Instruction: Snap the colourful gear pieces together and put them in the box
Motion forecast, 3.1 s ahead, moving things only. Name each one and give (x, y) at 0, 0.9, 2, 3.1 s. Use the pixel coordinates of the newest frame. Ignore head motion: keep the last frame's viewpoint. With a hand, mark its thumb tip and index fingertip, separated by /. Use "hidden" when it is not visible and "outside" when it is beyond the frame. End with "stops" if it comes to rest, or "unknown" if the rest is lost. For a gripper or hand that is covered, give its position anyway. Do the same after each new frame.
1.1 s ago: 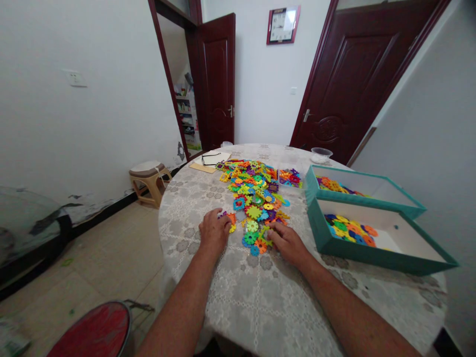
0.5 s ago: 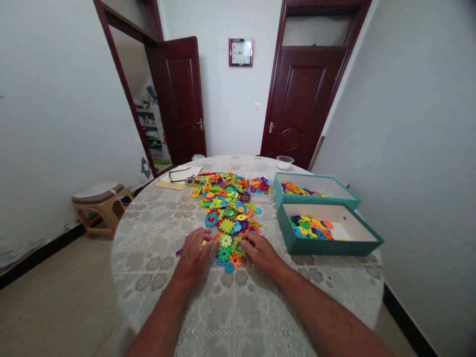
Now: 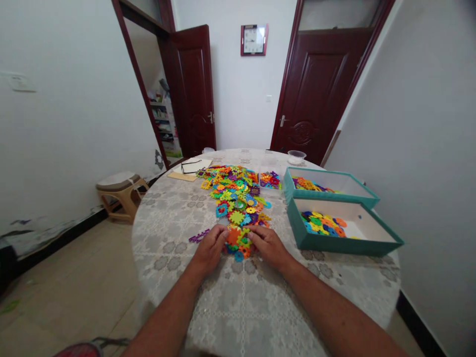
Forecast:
orange plastic gear: (233, 236) (237, 248) stops
left hand: (228, 231)/(229, 237) (204, 238)/(205, 230) (226, 236)/(226, 227) (226, 240)/(227, 237)
right hand: (248, 233)/(240, 230) (251, 238)/(253, 240) (247, 234)/(244, 238) (259, 226)/(254, 227)

